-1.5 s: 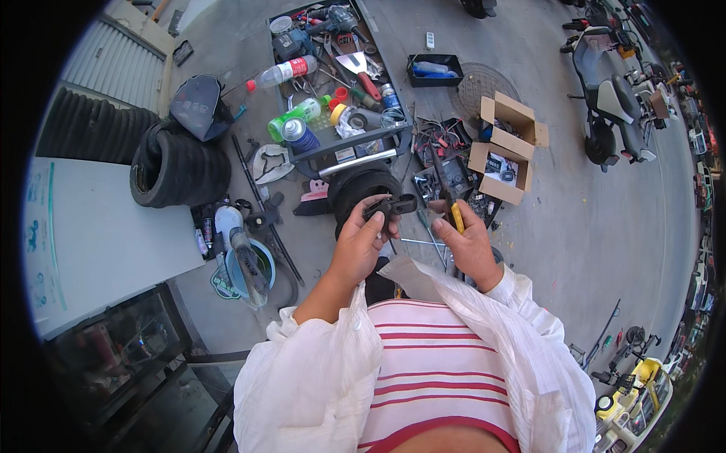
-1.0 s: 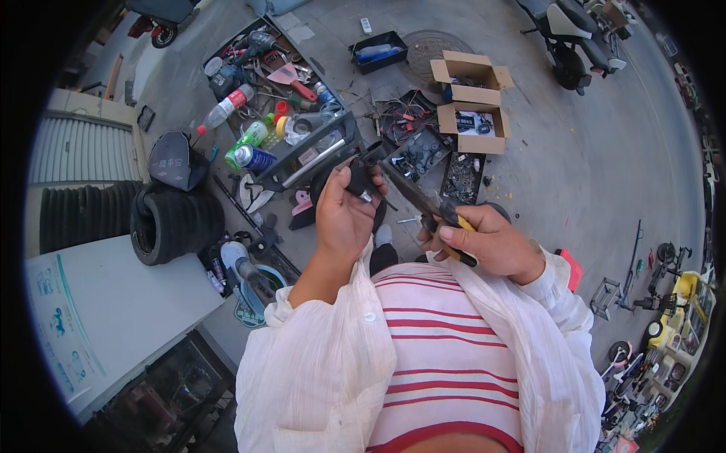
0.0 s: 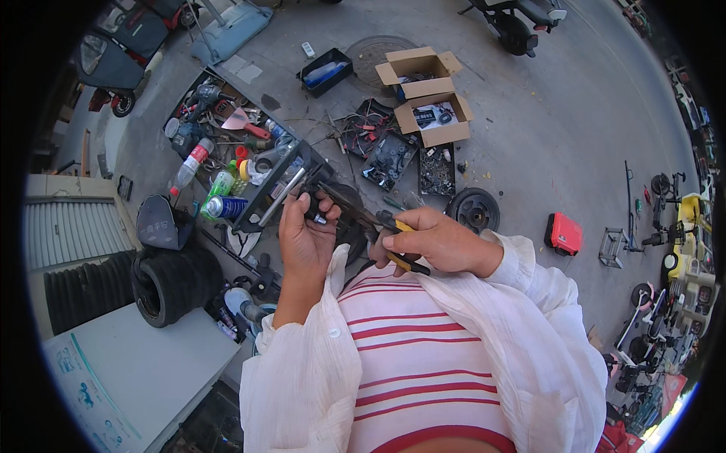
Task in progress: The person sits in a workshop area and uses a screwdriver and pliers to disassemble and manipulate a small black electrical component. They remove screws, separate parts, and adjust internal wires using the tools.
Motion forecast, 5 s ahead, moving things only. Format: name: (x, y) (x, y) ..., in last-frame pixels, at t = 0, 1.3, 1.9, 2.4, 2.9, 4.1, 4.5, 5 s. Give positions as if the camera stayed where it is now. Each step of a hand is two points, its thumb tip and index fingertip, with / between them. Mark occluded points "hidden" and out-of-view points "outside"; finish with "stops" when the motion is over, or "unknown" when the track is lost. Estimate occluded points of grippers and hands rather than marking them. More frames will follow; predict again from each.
small black plastic switch component: (314, 197) (335, 202) (331, 192) (322, 180) (307, 167) (298, 177) (302, 179) (323, 194)
yellow and black long-nose pliers: (378, 224) (402, 236) (401, 239) (384, 232) (357, 229) (359, 245) (362, 250) (393, 246)
left hand: (305, 195)/(308, 181) (325, 198)/(330, 186) (310, 190)/(321, 181) (304, 197)/(308, 178) (298, 190)/(298, 168) (293, 207)/(294, 180) (292, 210)/(305, 178) (300, 209)/(310, 184)
right hand: (386, 239)/(381, 254) (404, 257)/(395, 265) (407, 259)/(398, 268) (403, 255)/(382, 257) (400, 247)/(377, 262) (402, 262)/(389, 285) (399, 268)/(389, 289) (417, 252)/(420, 275)

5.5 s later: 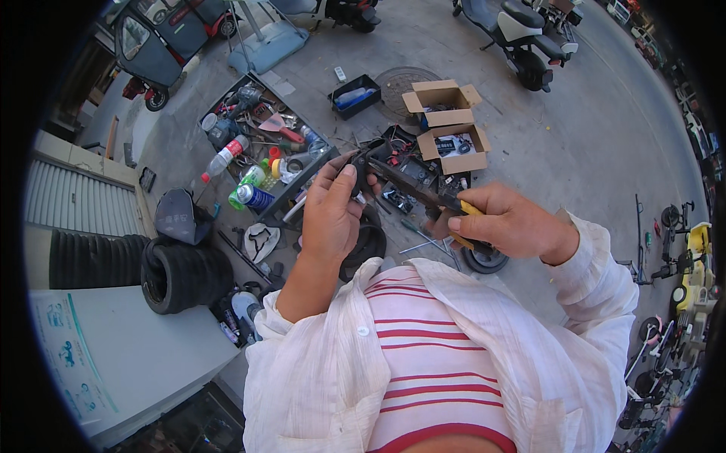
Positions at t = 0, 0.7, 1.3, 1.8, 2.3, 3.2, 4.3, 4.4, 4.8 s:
small black plastic switch component: (363, 168) (367, 161) (367, 153) (364, 152) (361, 154) (349, 155) stops
yellow and black long-nose pliers: (442, 204) (436, 211) (429, 210) (429, 211) (427, 213) (422, 215) (417, 206) stops
left hand: (346, 167)/(354, 155) (359, 170)/(364, 155) (353, 165)/(354, 150) (353, 165)/(352, 149) (352, 166)/(351, 151) (342, 173)/(338, 153) stops
right hand: (452, 223)/(448, 237) (448, 231)/(439, 244) (442, 230)/(435, 247) (440, 231)/(435, 247) (438, 234)/(432, 248) (432, 232)/(427, 251) (426, 224)/(418, 247) (426, 224)/(418, 246) (419, 225)/(417, 249)

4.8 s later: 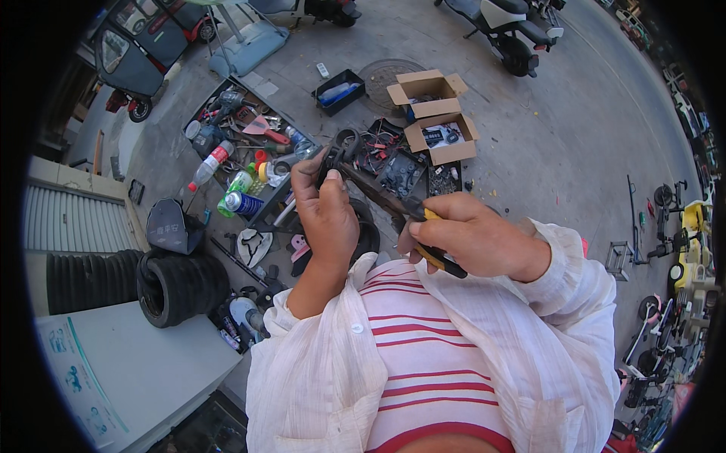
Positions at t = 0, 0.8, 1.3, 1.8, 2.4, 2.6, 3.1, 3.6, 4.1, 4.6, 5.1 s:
right hand: (414, 230)/(414, 253) (409, 222)/(392, 244) (412, 222)/(396, 248) (415, 233)/(400, 250) (414, 232)/(408, 254) (411, 229)/(408, 256) (411, 230)/(399, 249) (418, 225)/(407, 250) (416, 229)/(405, 253) (409, 226)/(407, 256) (401, 219)/(387, 243)

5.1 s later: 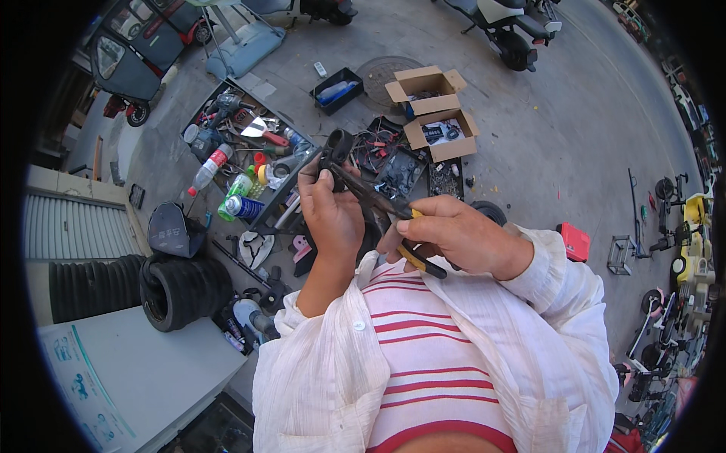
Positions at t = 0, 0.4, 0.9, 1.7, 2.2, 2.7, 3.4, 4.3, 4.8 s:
small black plastic switch component: (332, 155) (338, 161) (357, 195) (355, 207) (318, 223) (346, 194) (585, 217) (582, 210) (551, 209)
yellow and black long-nose pliers: (396, 212) (399, 216) (397, 224) (395, 228) (365, 239) (403, 220) (587, 266) (586, 216) (558, 212)
left hand: (324, 174)/(322, 156) (333, 178)/(329, 162) (355, 202)/(353, 196) (354, 211)/(354, 204) (318, 224)/(318, 220) (339, 188)/(342, 193) (585, 211)/(583, 215) (582, 206)/(579, 211) (552, 204)/(548, 211)
right hand: (402, 224)/(388, 248) (408, 223)/(395, 247) (409, 231)/(405, 252) (398, 236)/(403, 256) (370, 254)/(379, 260) (408, 233)/(409, 244) (586, 274)/(581, 279) (582, 211)/(582, 209) (555, 198)/(558, 199)

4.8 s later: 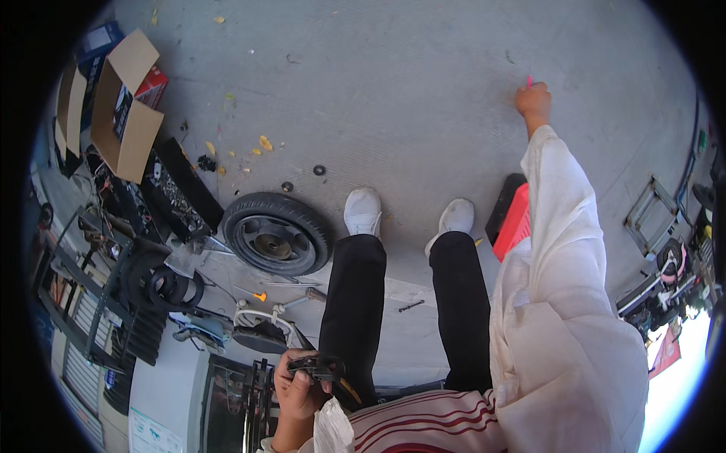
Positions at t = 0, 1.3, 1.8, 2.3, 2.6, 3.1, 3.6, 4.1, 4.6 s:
small black plastic switch component: (316, 367) hidden outside outside (154, 449) outside outside outside hidden
yellow and black long-nose pliers: (338, 383) outside outside outside outside outside outside outside outside
small pink screwdriver: (529, 83) hidden hidden hidden outside outside outside outside outside

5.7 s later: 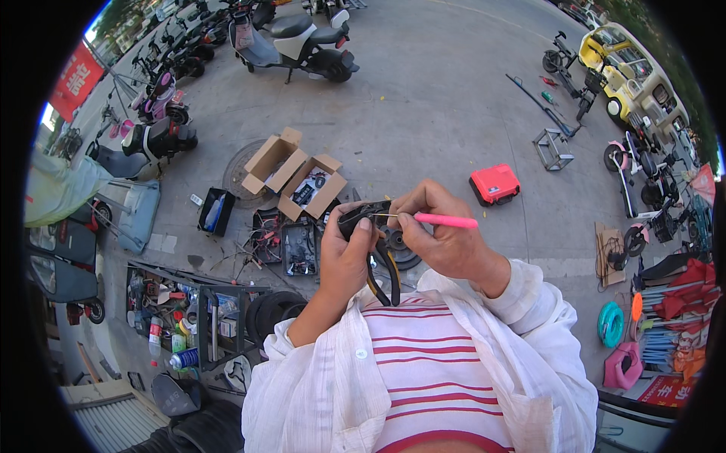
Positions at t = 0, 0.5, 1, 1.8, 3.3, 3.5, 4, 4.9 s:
small black plastic switch component: (363, 217) (362, 213) (354, 210) (353, 205) (327, 262) (355, 279) (371, 291) (341, 285)
yellow and black long-nose pliers: (380, 259) (380, 254) (376, 253) (374, 250) (343, 282) (369, 293) (381, 300) (352, 289)
small pink screwdriver: (437, 220) (421, 241) (410, 240) (412, 238) (402, 208) (399, 230) (393, 257) (343, 270)
left hand: (366, 218)/(367, 206) (364, 216)/(363, 204) (356, 213)/(356, 202) (349, 208)/(354, 200) (326, 260)/(329, 257) (352, 278)/(355, 277) (369, 290)/(371, 288) (335, 284)/(336, 283)
right hand: (404, 220)/(409, 215) (395, 229)/(398, 223) (384, 230)/(387, 224) (382, 221)/(380, 209) (385, 208)/(383, 211) (389, 229)/(388, 232) (387, 256)/(389, 255) (341, 267)/(341, 267)

